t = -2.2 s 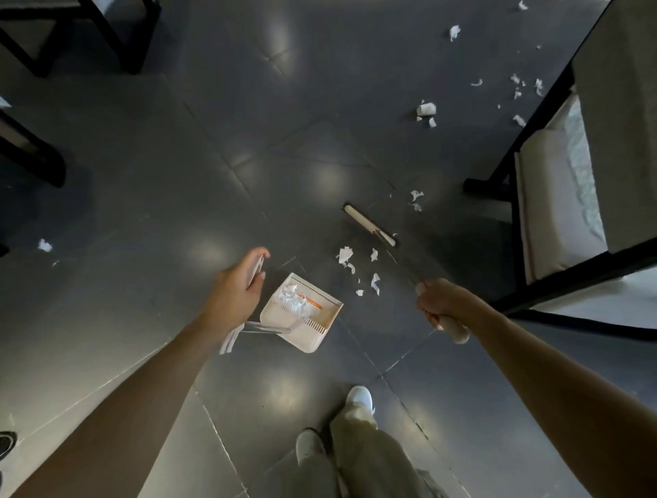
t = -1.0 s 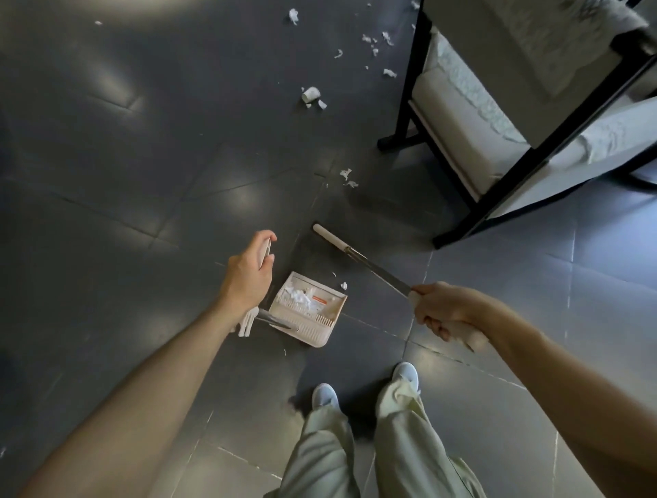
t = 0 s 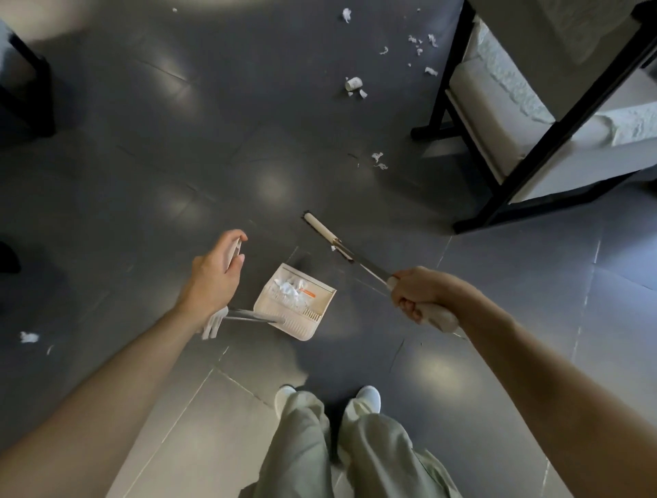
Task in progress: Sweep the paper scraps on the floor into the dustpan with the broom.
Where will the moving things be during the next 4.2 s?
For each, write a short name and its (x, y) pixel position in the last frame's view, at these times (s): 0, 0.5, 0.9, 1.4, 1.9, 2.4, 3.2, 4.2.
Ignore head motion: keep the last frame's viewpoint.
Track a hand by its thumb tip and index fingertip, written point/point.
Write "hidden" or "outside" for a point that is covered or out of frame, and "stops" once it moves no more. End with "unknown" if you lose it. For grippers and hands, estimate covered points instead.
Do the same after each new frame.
beige long-handled dustpan: (294, 303) (204, 374) (202, 351) (209, 334) (278, 194) (323, 96) (337, 49) outside
broom with white grip: (347, 253) (312, 282) (295, 273) (224, 325) (307, 163) (378, 63) (352, 31) outside
pile of white paper scraps: (291, 293) (203, 361) (201, 339) (210, 323) (275, 187) (322, 89) (340, 43) outside
left hand: (240, 254)/(245, 241) (154, 323)/(163, 309) (173, 297)/(176, 284) (182, 270)/(189, 257) (247, 158)/(252, 144) (299, 62)/(305, 52) (324, 15)/(329, 8) outside
right hand: (400, 298)/(390, 299) (347, 336)/(339, 342) (321, 320)/(316, 326) (279, 375)/(271, 366) (352, 209)/(340, 211) (391, 99)/(387, 103) (376, 51)/(370, 52) outside

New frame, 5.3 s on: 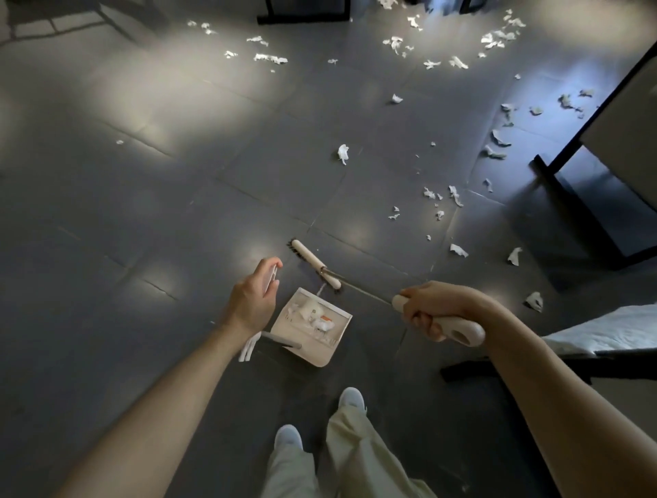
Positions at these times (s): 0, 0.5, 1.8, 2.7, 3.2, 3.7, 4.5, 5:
beige long-handled dustpan: (309, 328) (294, 302) (28, 448) (135, 337) (318, 217) (440, 166) (502, 159) (487, 151)
broom with white grip: (339, 278) (331, 231) (96, 360) (159, 301) (380, 185) (522, 169) (593, 204) (512, 150)
pile of white paper scraps: (312, 317) (293, 291) (27, 434) (139, 328) (320, 209) (444, 161) (505, 155) (492, 144)
crumpled white paper cup: (311, 311) (293, 287) (26, 428) (131, 323) (317, 204) (441, 155) (503, 150) (490, 141)
left hand: (274, 277)/(278, 264) (249, 258)/(252, 244) outside (78, 296)/(85, 282) (290, 175)/(298, 164) (433, 127)/(449, 114) (492, 119)/(501, 114) (498, 115)/(507, 112)
right hand: (408, 319)/(392, 311) (368, 264)/(364, 268) (148, 409)/(145, 415) (205, 357)/(209, 355) (396, 234)/(389, 232) (521, 217)/(516, 219) (578, 234)/(573, 233) (521, 184)/(511, 180)

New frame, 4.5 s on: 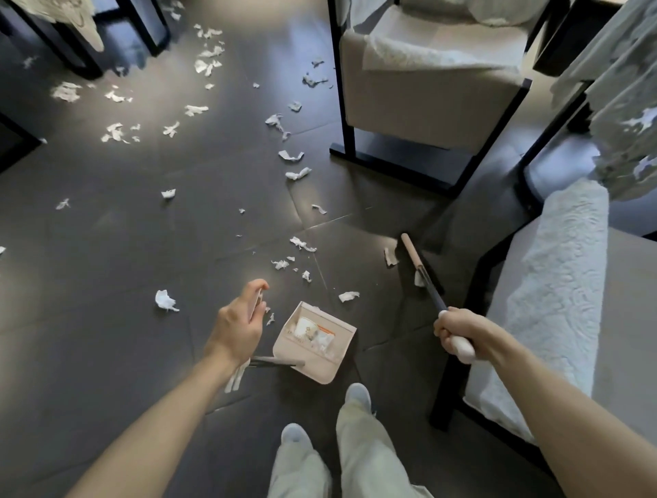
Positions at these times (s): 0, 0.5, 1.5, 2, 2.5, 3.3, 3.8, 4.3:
beige long-handled dustpan: (314, 343) (291, 354) (175, 324) (180, 315) (169, 354) (113, 275) (107, 272) (86, 315)
broom with white grip: (426, 278) (314, 327) (274, 190) (267, 214) (199, 321) (171, 172) (151, 207) (69, 267)
pile of white paper scraps: (312, 334) (288, 338) (172, 311) (179, 301) (166, 339) (109, 264) (103, 262) (77, 303)
crumpled white paper cup: (306, 329) (283, 336) hidden hidden hidden hidden hidden hidden
left hand: (262, 304)/(267, 289) (264, 297)/(269, 281) (119, 339)/(116, 320) (121, 327)/(115, 307) (110, 318)/(111, 303) (41, 282)/(39, 270) (24, 278)/(12, 269) (19, 298)/(12, 296)
right hand: (444, 332)/(437, 324) (359, 382)/(344, 369) (310, 221)/(308, 225) (308, 241)/(305, 247) (259, 333)/(253, 336) (208, 187)/(208, 194) (187, 228)/(192, 227) (136, 255)/(129, 262)

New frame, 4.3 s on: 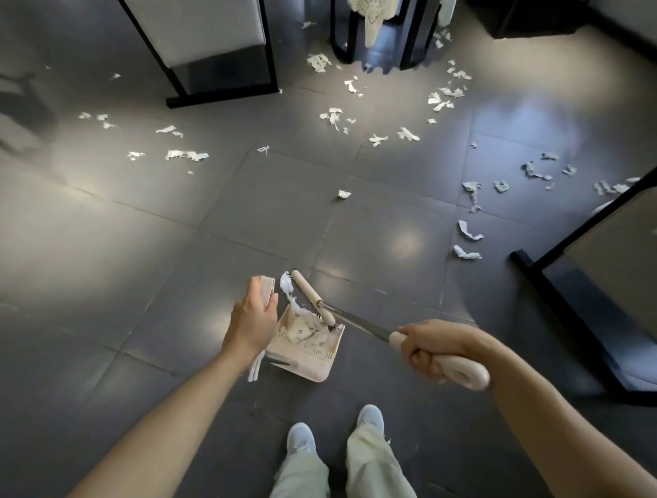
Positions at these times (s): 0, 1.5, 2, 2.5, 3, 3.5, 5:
beige long-handled dustpan: (305, 345) (311, 215) (407, 83) (414, 5) outside outside outside
broom with white grip: (338, 313) (342, 185) (449, 41) outside outside outside outside
pile of white paper scraps: (304, 328) (311, 206) (409, 75) outside outside outside outside
left hand: (271, 293)/(264, 284) (277, 181)/(269, 174) (374, 40)/(365, 37) outside outside outside outside
right hand: (410, 358)/(391, 349) (404, 224)/(386, 225) (478, 91)/(471, 79) outside outside outside outside

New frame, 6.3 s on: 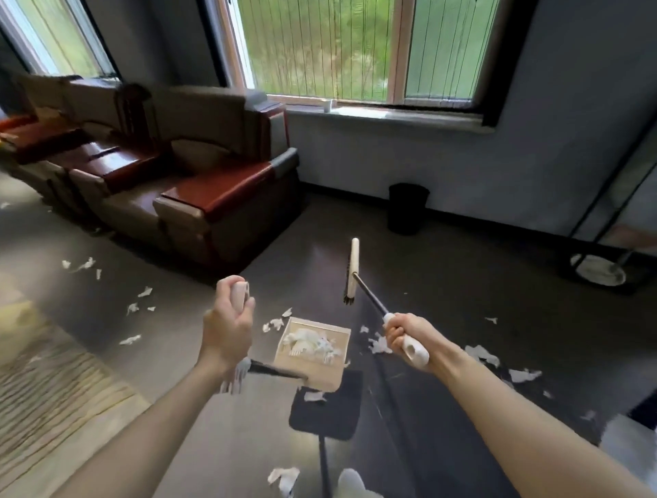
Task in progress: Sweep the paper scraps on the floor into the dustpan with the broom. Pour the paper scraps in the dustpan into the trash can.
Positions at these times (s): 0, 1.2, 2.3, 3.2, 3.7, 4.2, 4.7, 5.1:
beige long-handled dustpan: (311, 355) (316, 154) (353, 91) (369, 102) (372, 109) (368, 107) (381, 119) (380, 119)
broom with white grip: (361, 284) (366, 153) (384, 130) (400, 136) (398, 139) stops
pile of white paper scraps: (311, 345) (322, 156) (361, 94) (374, 107) (376, 114) (372, 113) (382, 124) (384, 128)
left hand: (249, 297)/(248, 284) (314, 128)/(315, 122) (359, 78)/(362, 73) (378, 118)/(384, 120) (375, 129)/(374, 129) (371, 130)/(371, 128) (364, 153)/(368, 151) (367, 148)/(371, 145)
right hand: (387, 329)/(388, 325) (354, 182)/(359, 174) (364, 149)/(372, 152) (373, 156)/(386, 159) (370, 159)/(385, 161) (370, 162)/(380, 158) (367, 164)/(383, 168) (369, 159)/(386, 164)

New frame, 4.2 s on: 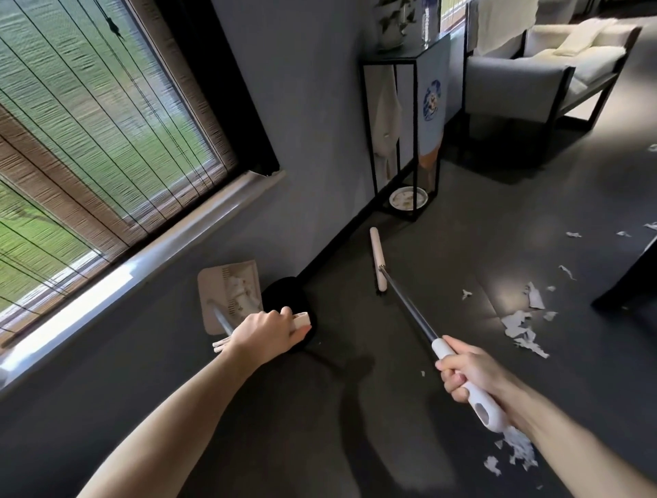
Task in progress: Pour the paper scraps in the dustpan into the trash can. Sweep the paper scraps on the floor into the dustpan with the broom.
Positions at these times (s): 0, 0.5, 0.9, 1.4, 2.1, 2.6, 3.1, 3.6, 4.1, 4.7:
beige long-handled dustpan: (229, 298) (261, 286) (267, 286) (262, 293) (271, 304) (368, 478) outside hidden hidden hidden
broom with white grip: (394, 285) (385, 291) (380, 283) (371, 274) (359, 275) (424, 331) outside hidden hidden hidden
pile of white paper scraps: (242, 296) (272, 289) (291, 290) (298, 303) hidden hidden hidden hidden hidden hidden
left hand: (307, 322)/(282, 316) (336, 359)/(316, 346) (334, 349)/(312, 335) (338, 389)/(313, 370) (273, 264)/(250, 276) (359, 323)/(371, 283) outside unknown
right hand: (435, 367)/(431, 338) (431, 374)/(426, 340) (418, 363)/(418, 329) (408, 356)/(408, 322) (392, 348)/(396, 315) (474, 474)/(480, 419) unknown

